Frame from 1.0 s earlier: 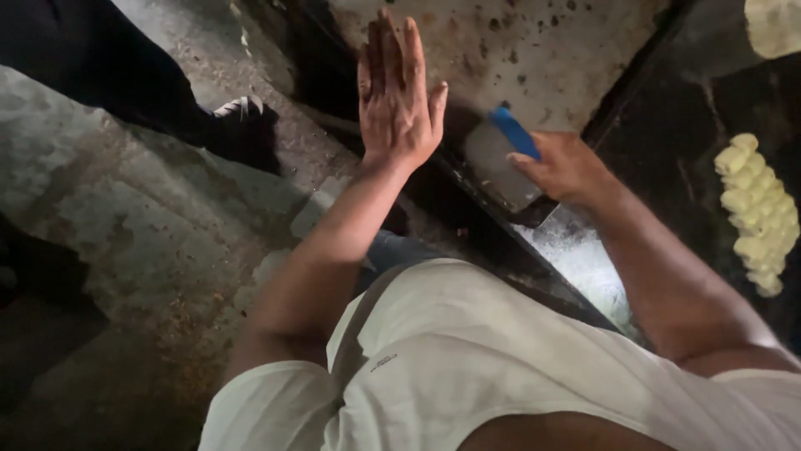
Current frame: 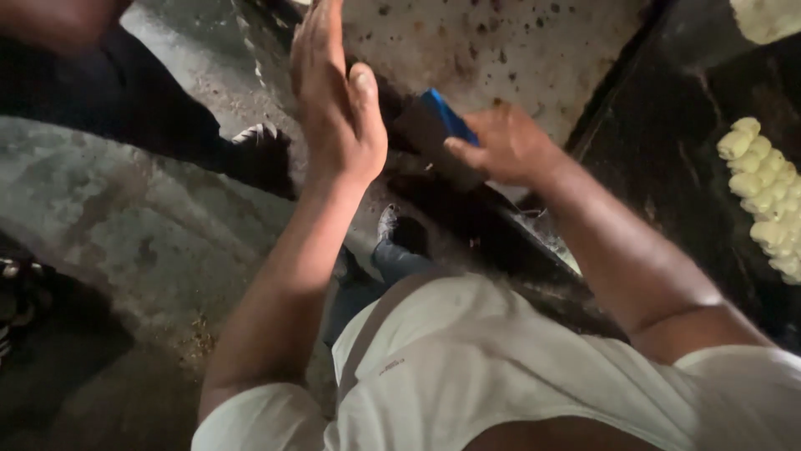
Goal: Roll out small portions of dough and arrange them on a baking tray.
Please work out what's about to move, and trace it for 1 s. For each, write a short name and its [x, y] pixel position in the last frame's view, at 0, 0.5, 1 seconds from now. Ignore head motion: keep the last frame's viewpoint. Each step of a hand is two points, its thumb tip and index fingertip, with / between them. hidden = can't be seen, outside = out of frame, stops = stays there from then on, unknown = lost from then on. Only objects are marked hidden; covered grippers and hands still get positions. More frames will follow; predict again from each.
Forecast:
left hand: [364, 70]/[329, 1] [376, 56]/outside [330, 102]/[293, 31]
right hand: [453, 138]/[467, 142] [461, 122]/[472, 124] unknown

